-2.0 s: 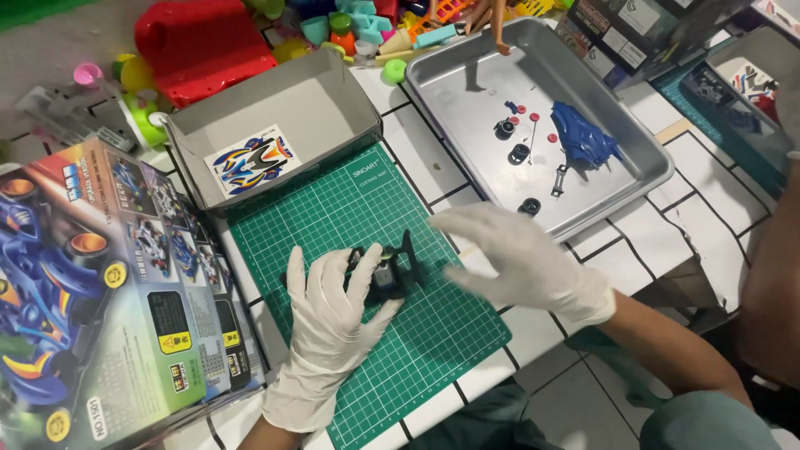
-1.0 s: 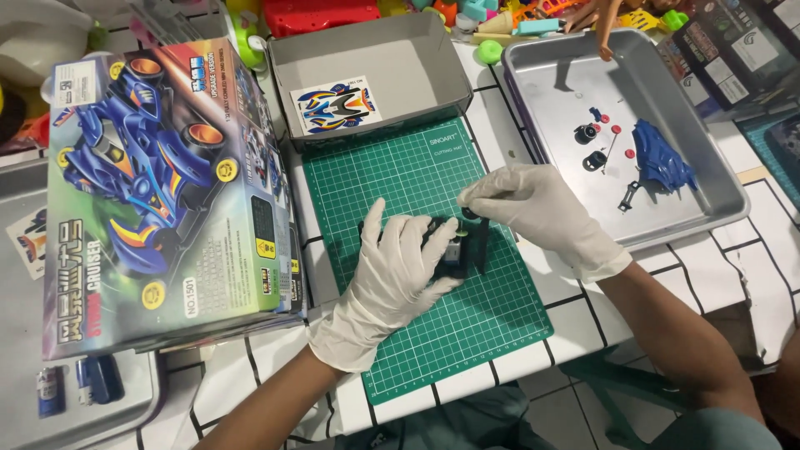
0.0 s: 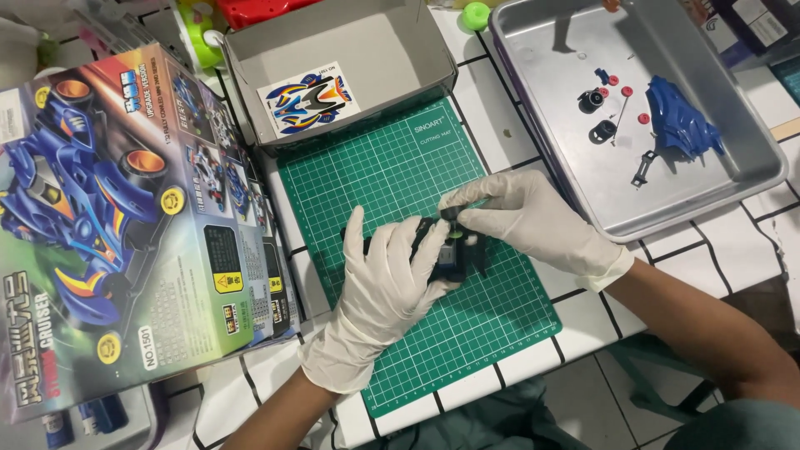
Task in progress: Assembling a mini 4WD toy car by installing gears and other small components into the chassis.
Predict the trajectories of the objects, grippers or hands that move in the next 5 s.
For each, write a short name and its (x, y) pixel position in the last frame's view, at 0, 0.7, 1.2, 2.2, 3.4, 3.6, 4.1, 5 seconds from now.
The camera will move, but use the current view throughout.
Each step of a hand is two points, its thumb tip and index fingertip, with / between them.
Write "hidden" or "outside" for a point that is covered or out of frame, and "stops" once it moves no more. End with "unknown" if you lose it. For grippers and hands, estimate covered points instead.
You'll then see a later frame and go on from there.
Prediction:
black toy car chassis: (435, 252) (433, 252) (424, 248) (432, 251) (409, 234) (418, 227) (434, 219) (433, 223)
black toy wheel: (450, 212) (449, 218) (439, 213) (438, 223) (420, 193) (428, 186) (433, 190) (442, 186)
black toy wheel: (602, 131) (602, 131) (602, 131) (602, 131) (602, 131) (602, 131) (613, 122) (561, 126)
left hand: (461, 278)/(443, 218) (463, 282)/(444, 217) (447, 280)/(427, 215) (445, 285)/(431, 209) (421, 294)/(357, 236) (424, 290)/(375, 233) (453, 323)/(438, 268) (470, 316)/(451, 276)
right hand: (459, 222)/(442, 207) (463, 226)/(444, 206) (452, 287)/(417, 187) (453, 263)/(423, 202) (527, 186)/(526, 111) (701, 67)/(701, 41) (610, 134)/(605, 118) (648, 125)/(638, 119)

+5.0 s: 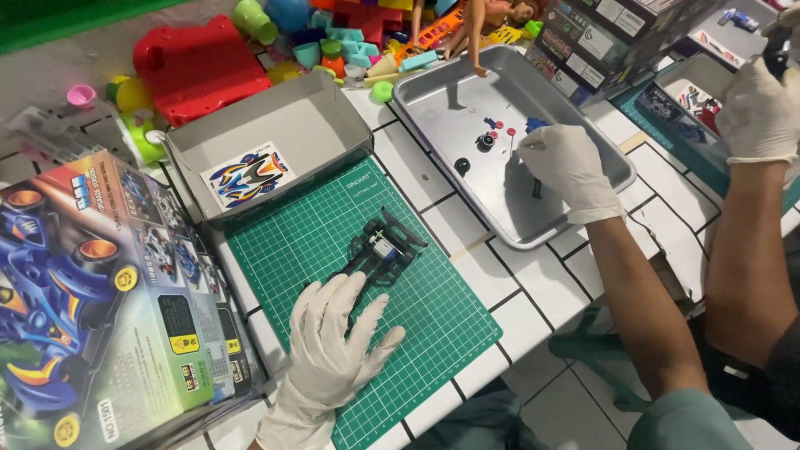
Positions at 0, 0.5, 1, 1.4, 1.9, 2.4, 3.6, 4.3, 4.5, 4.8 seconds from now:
black toy wheel: (485, 143) (485, 143) (485, 143) (485, 143) (485, 143) (502, 126) hidden hidden hidden hidden
blue car body shell: (536, 126) (560, 144) (560, 138) (562, 147) (553, 154) stops
small black plastic bracket: (538, 189) (538, 189) (538, 189) (538, 189) (517, 188) stops
left hand: (405, 328)/(384, 297) (406, 322)/(376, 282) (402, 320)/(372, 284) (404, 319)/(372, 283) (402, 319)/(372, 283) (401, 317)/(369, 284) (376, 306)/(346, 278) (371, 317)/(351, 285) (361, 312)/(337, 278) (320, 308)/(334, 296)
right hand: (526, 152)/(520, 149) (548, 170)/(571, 126) (572, 142)/(570, 126) (549, 167)/(570, 160) (522, 184)/(510, 187) (503, 136)/(496, 124) (520, 160)/(536, 162) (450, 201)/(438, 192) (368, 288)/(355, 285) (374, 296)/(332, 287)

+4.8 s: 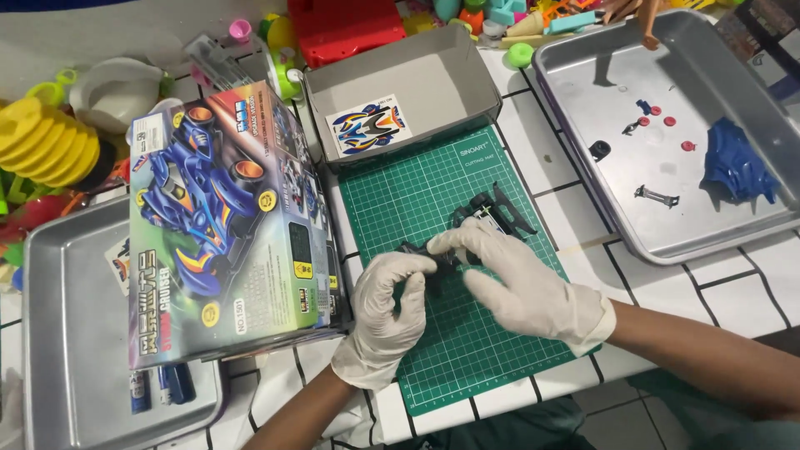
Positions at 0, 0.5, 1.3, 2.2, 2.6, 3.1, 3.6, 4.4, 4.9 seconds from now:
black toy car chassis: (460, 231) (460, 231) (460, 231) (460, 231) (460, 231) (460, 231) (472, 248) (442, 260) (437, 263)
black toy wheel: (481, 201) (481, 201) (481, 201) (481, 201) (481, 201) (481, 201) (510, 210) hidden hidden
black toy wheel: hidden (453, 253) (456, 242) (451, 249) (451, 252) (451, 240) (535, 145) (483, 204) (505, 191)
thin metal axle: hidden (440, 267) (441, 259) (439, 263) (438, 265) hidden hidden (463, 226) (485, 208)
left hand: (420, 268)/(435, 260) (433, 274)/(440, 274) (424, 260)/(435, 263) (442, 255)/(438, 267) (446, 260)/(438, 259) (453, 271)/(444, 247) (459, 270)/(439, 228) (426, 250)/(385, 189) (425, 253)/(412, 232)
right hand: (475, 271)/(434, 251) (452, 267)/(442, 242) (461, 252)/(455, 237) (457, 263)/(453, 245) (457, 263)/(452, 248) (454, 250)/(452, 236) (544, 153)/(540, 148) (483, 205)/(483, 202) (495, 201)/(506, 193)

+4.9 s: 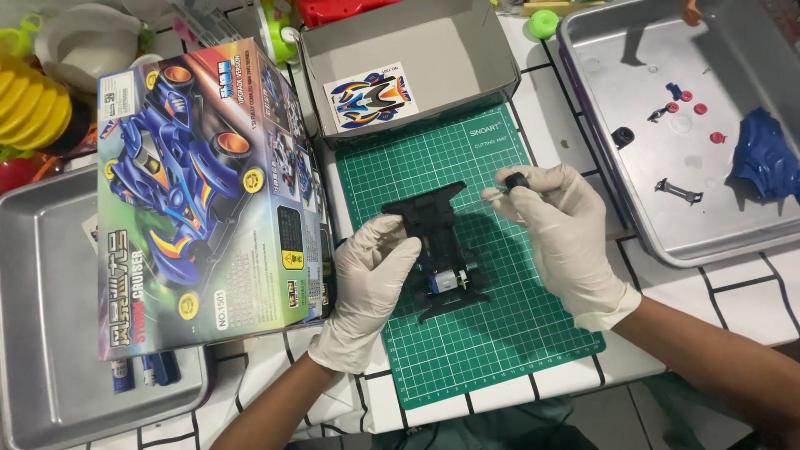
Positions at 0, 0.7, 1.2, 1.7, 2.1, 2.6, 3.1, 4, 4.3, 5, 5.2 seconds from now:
black toy car chassis: (436, 252) (434, 252) (428, 250) (435, 255) (441, 263) (432, 259) (436, 264) (456, 225) (471, 215) (474, 271) (473, 274)
black toy wheel: (621, 136) (621, 136) (621, 136) (621, 136) (621, 136) (621, 136) (621, 136) (621, 136) (631, 132) (510, 198) (490, 230)
black toy wheel: (515, 183) (517, 184) (510, 195) (495, 203) (474, 212) (472, 225) (466, 221) hidden hidden (493, 300) (492, 301)
thin metal axle: (490, 198) (480, 199) (464, 214) (469, 214) hidden hidden hidden hidden hidden hidden hidden
left hand: (424, 243)/(411, 221) (419, 242)/(407, 217) (406, 239)/(395, 218) (412, 245)/(402, 224) (425, 251)/(417, 232) (411, 242)/(409, 225) (424, 249)/(416, 233) (518, 246)/(431, 232) (512, 222)/(452, 208) (493, 317)/(476, 244) (486, 315)/(479, 244)
right hand: (503, 193)/(516, 184) (509, 190)/(520, 185) (496, 202)/(508, 197) (481, 217)/(492, 209) (473, 227)/(478, 216) (461, 231)/(470, 224) (461, 235)/(469, 225) (642, 138)/(618, 128) (635, 143)/(611, 123) (512, 212)/(510, 193) (495, 240)/(487, 221)

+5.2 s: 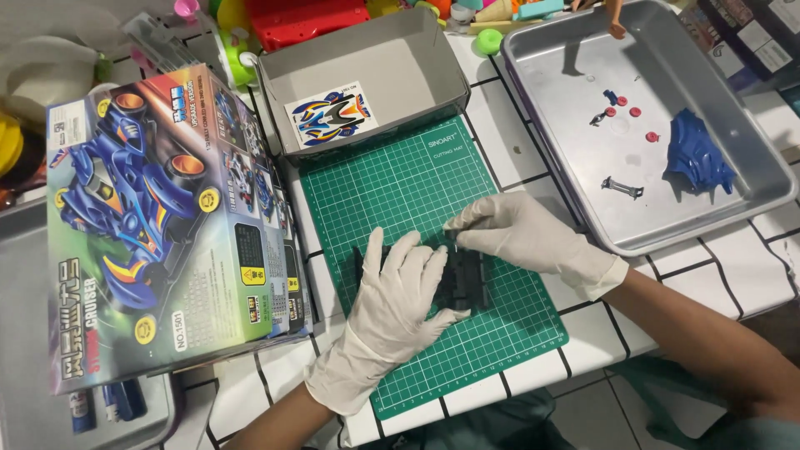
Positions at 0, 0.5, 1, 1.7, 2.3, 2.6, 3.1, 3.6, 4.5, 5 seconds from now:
black toy car chassis: (440, 278) (441, 278) (441, 278) (429, 275) (426, 262) (432, 259) (403, 210) (474, 281) (463, 242) (463, 243)
black toy wheel: hidden hidden hidden hidden hidden hidden hidden (517, 294) (494, 211) (495, 211)
black toy wheel: (452, 234) (450, 238) (451, 239) (429, 241) (446, 232) (453, 229) (391, 173) (471, 235) (450, 259) (438, 273)
black toy wheel: (460, 302) (460, 302) (461, 303) (456, 301) (458, 287) (464, 284) (438, 191) hidden hidden hidden
small black plastic bracket: (622, 188) (622, 188) (622, 188) (622, 188) (622, 188) (622, 188) (622, 188) (619, 178) (614, 154) (620, 181)
left hand: (456, 317)/(444, 248) (455, 313)/(442, 245) (468, 301)/(439, 250) (456, 316)/(409, 223) (428, 283)/(394, 227) (433, 282)/(397, 218) (444, 280)/(365, 207) (427, 279)/(441, 232) (443, 284)/(427, 218) (442, 283)/(427, 217)
right hand: (457, 242)/(450, 225) (453, 240)/(442, 226) (458, 242)/(450, 235) (459, 324)/(423, 226) (450, 294)/(435, 218) (451, 281)/(444, 210) (514, 193)/(538, 112) (638, 188)/(626, 181) (618, 167)/(603, 141) (630, 182)/(614, 180)

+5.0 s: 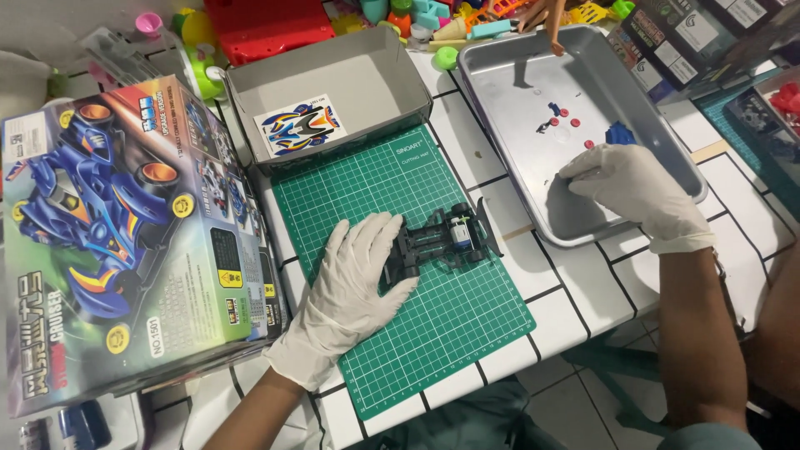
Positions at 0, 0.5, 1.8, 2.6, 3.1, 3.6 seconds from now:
blue car body shell: (621, 136) (621, 136) (621, 136) (621, 136) (621, 136) (630, 154)
small black plastic bracket: (569, 180) (600, 180) (446, 228) hidden hidden hidden
left hand: (417, 281)/(399, 218) (418, 281)/(400, 219) (414, 288)/(398, 218) (409, 285)/(395, 215) (428, 294)/(394, 212) (422, 285)/(393, 216)
right hand: (577, 180)/(564, 179) (605, 184)/(592, 161) (456, 251)/(424, 199) (426, 263)/(399, 213) (518, 186)/(515, 149) (617, 185)/(654, 145)

